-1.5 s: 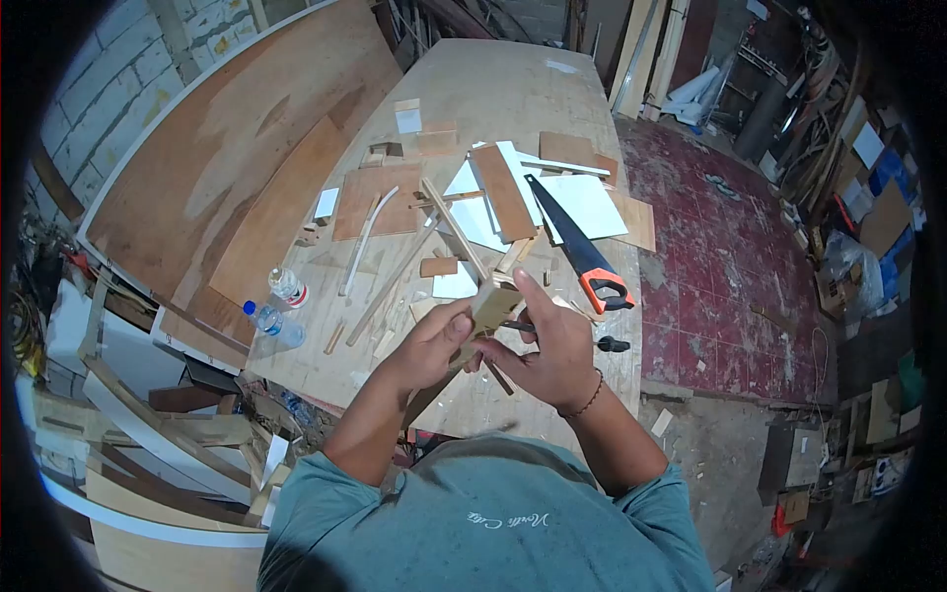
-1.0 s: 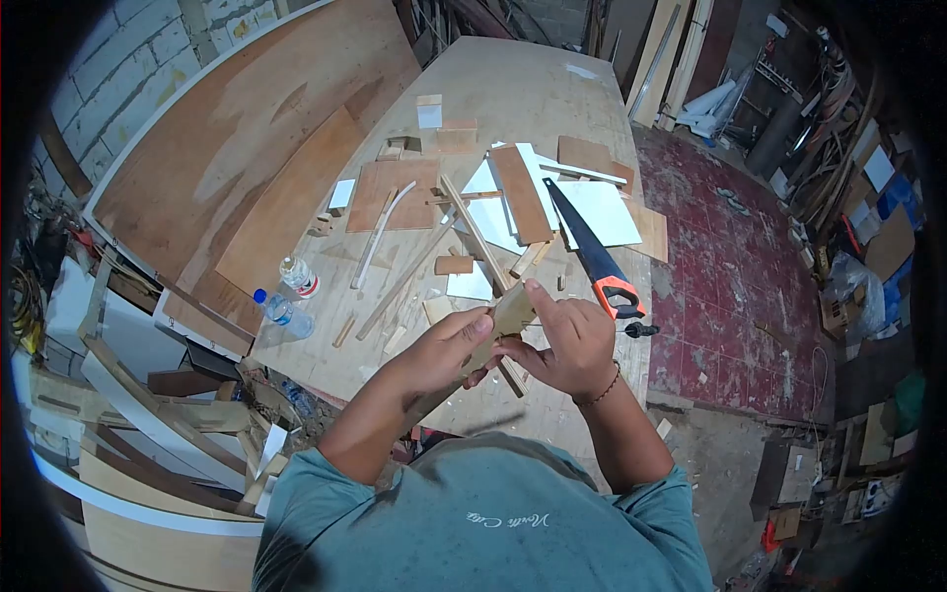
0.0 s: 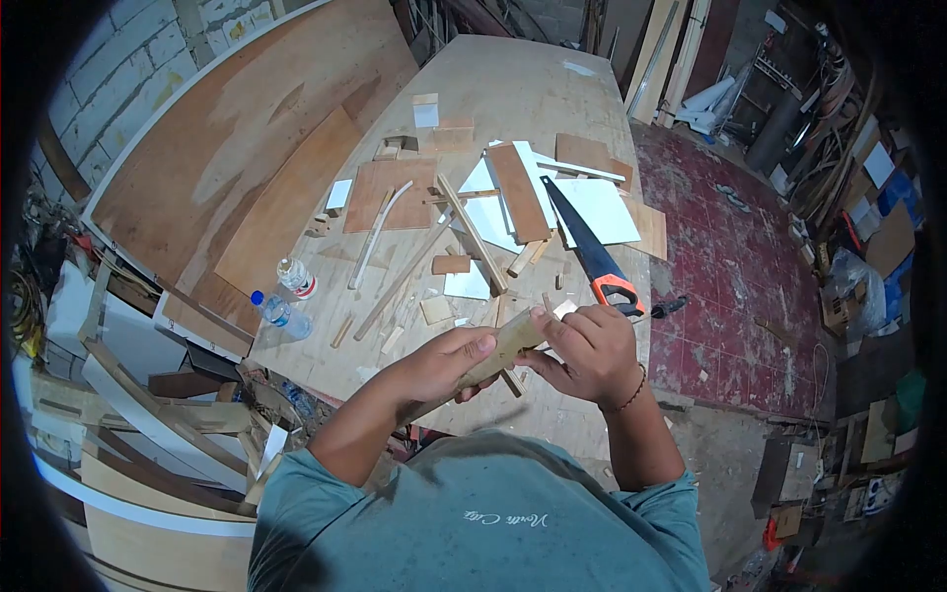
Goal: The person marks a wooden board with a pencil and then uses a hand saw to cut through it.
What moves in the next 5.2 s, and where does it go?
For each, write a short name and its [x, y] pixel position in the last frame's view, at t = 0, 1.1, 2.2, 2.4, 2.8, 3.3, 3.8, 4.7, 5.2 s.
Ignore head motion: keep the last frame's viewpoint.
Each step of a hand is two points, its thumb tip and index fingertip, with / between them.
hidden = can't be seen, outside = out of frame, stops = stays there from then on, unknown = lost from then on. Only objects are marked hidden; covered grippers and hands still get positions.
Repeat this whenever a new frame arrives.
long plywood strip: [471, 364] [338, 307] [367, 331] [382, 326] [380, 326] [365, 321] [349, 336] [337, 276] [344, 262]
long thin knife with black handle: [604, 326] [536, 371] [483, 309] stops
left hand: [491, 330]/[512, 363] [242, 292]/[273, 270] [215, 327]/[236, 319] [228, 316]/[251, 310] [227, 307]/[254, 303] [275, 296]/[297, 301] [282, 308]/[277, 315] [388, 344]/[386, 321] [363, 341]/[366, 314]
right hand: [522, 357]/[534, 312] [541, 308]/[540, 311] [497, 346]/[516, 313] [513, 335]/[534, 309] [530, 340]/[536, 316] [515, 343]/[516, 324] [503, 359]/[501, 338] [449, 350]/[448, 333] [472, 312]/[472, 311]

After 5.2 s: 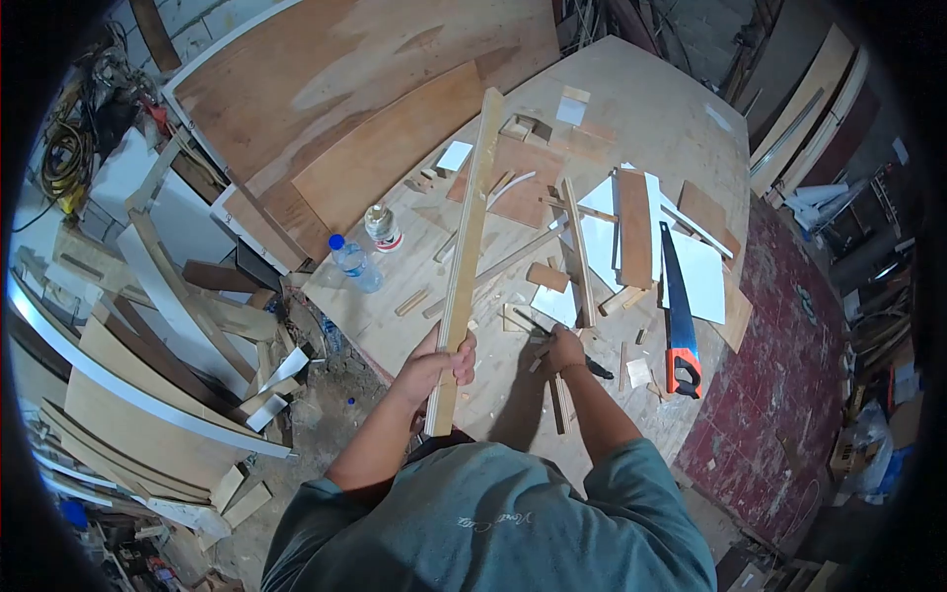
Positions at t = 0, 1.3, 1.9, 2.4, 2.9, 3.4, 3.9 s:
long plywood strip: [466, 263] [582, 351] [614, 376] [496, 332] [575, 375] [609, 408] [651, 425]
long thin knife with black handle: [562, 343] [601, 477] [601, 530] [647, 519] [600, 511] [601, 511] [616, 510]
left hand: [460, 361]/[470, 329] [558, 436]/[569, 401] [538, 508]/[581, 436] [497, 456]/[508, 359] [560, 449]/[571, 401] [570, 494]/[619, 426] [604, 492]/[654, 442]
right hand: [552, 336]/[551, 334] [576, 480]/[601, 477] [575, 534]/[603, 532] [634, 526]/[653, 527] [578, 508]/[598, 508] [588, 512]/[601, 514] [609, 513]/[610, 514]

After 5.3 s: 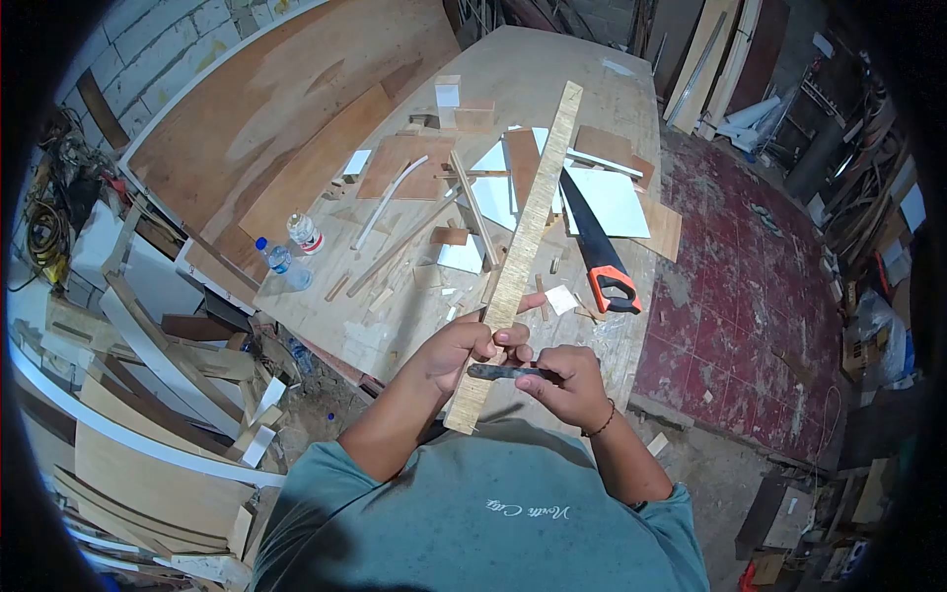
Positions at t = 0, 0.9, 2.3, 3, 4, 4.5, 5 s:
long plywood strip: [522, 255] [504, 232] [373, 185] [356, 179] [234, 266] [237, 248] [288, 213]
long thin knife with black handle: [533, 373] [529, 378] [452, 319] [434, 317] [449, 319] [452, 330] [454, 328]
left hand: [486, 353]/[538, 300] [491, 352]/[513, 297] [403, 295]/[409, 234] [383, 289]/[390, 226] [379, 282]/[342, 258] [377, 292]/[342, 262] [384, 283]/[361, 254]
right hand: [515, 385]/[544, 381] [501, 386]/[504, 379] [415, 331]/[415, 317] [399, 322]/[398, 315] [407, 309]/[413, 303] [403, 310]/[414, 308] [411, 314]/[414, 307]

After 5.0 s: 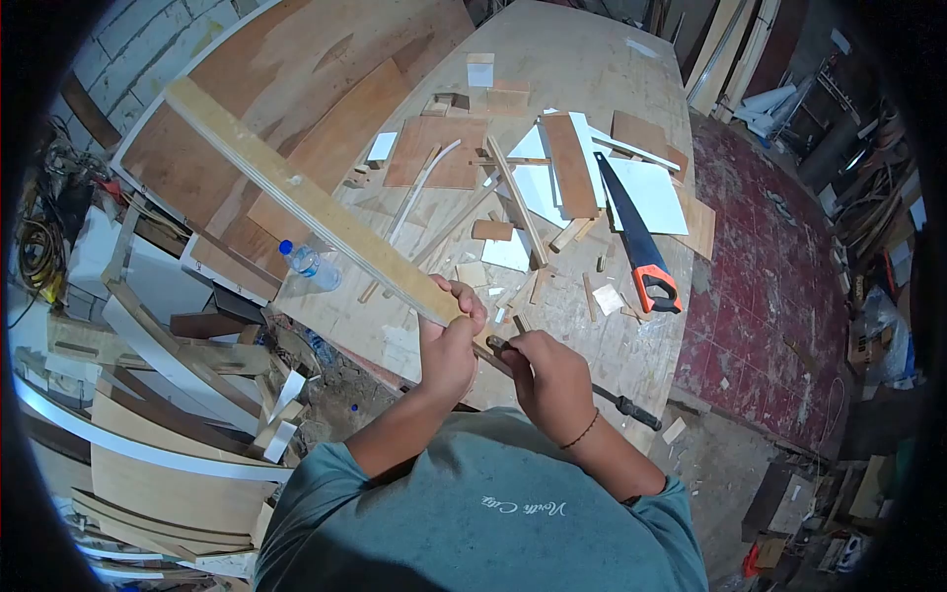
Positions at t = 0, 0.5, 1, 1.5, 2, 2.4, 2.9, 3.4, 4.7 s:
long plywood strip: [348, 237] [323, 245] [338, 263] [351, 257] [379, 210] [368, 208] [344, 187] [374, 218] [486, 259]
long thin knife with black handle: [577, 383] [573, 381] [565, 363] [543, 375] [546, 410] [516, 350] [505, 329] [520, 301] [520, 301]
left hand: [479, 322]/[449, 289] [496, 330]/[464, 298] [447, 311]/[407, 272] [450, 322]/[419, 276] [460, 293]/[447, 269] [436, 262]/[424, 250] [385, 234]/[379, 222] [381, 257]/[388, 243] [580, 344]/[576, 325]
right hand: [511, 356]/[516, 349] [524, 360]/[531, 348] [567, 349]/[561, 353] [538, 364]/[533, 371] [513, 377]/[521, 383] [491, 335]/[497, 332] [465, 319]/[469, 320] [447, 282]/[443, 295] [589, 377]/[597, 356]

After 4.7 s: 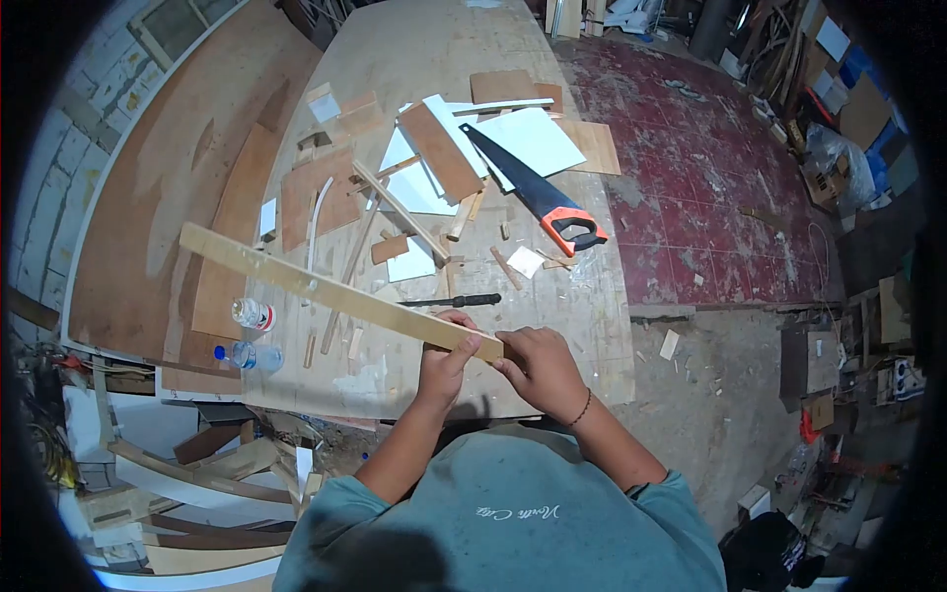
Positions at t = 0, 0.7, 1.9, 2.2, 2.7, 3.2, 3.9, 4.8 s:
long plywood strip: [348, 300] [465, 319] [506, 332] [500, 329] [486, 318] [462, 318] [495, 317] [567, 340]
hand saw with orange handle: [536, 189] [536, 189] [536, 189] [536, 189] [534, 190] [532, 201] [634, 270] [711, 364]
left hand: [475, 336]/[466, 319] [546, 319]/[532, 307] [570, 330]/[551, 306] [567, 325]/[557, 307] [553, 312]/[545, 296] [527, 310]/[514, 288] [573, 313]/[560, 291] [637, 361]/[633, 339]
right hand: [498, 365]/[500, 340] [595, 326]/[602, 287] [603, 302]/[591, 304] [598, 309]/[587, 297] [583, 257]/[585, 234] [573, 269]/[569, 254] [660, 348]/[658, 352] [696, 445]/[693, 453]

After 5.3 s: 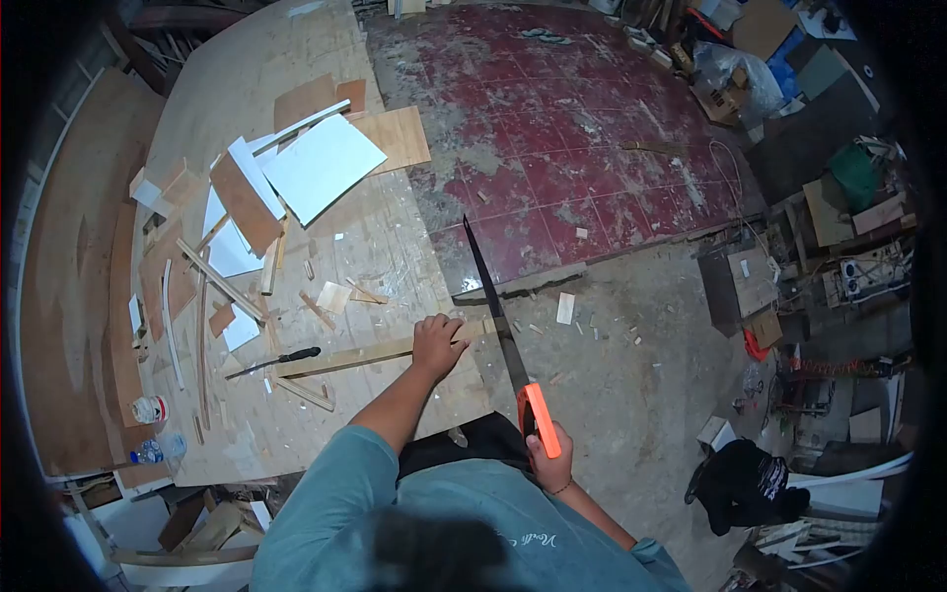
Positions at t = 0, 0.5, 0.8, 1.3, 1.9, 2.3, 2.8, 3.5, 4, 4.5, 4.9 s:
long plywood strip: [388, 349] [391, 356] [391, 360] stops
hand saw with orange handle: [506, 337] [489, 377] [482, 384] [489, 395] [497, 402] [497, 397] [502, 400] [496, 402] [480, 398] [474, 393] [489, 395]
left hand: [469, 340]/[461, 321] [464, 338]/[460, 329] [458, 342]/[455, 331] [458, 344]/[453, 341] [461, 347]/[452, 345] [459, 345]/[450, 345] [467, 345]/[452, 347] [467, 352]/[451, 343] [457, 355]/[447, 343] [450, 343]/[449, 335] [455, 341]/[453, 338]
right hand: [528, 437]/[533, 439] [497, 433]/[509, 433] [491, 448]/[502, 446] [486, 458]/[495, 453] [489, 464]/[498, 461] [492, 463]/[500, 463] [501, 458]/[518, 430] [503, 455]/[511, 428] [494, 455]/[502, 427] stops

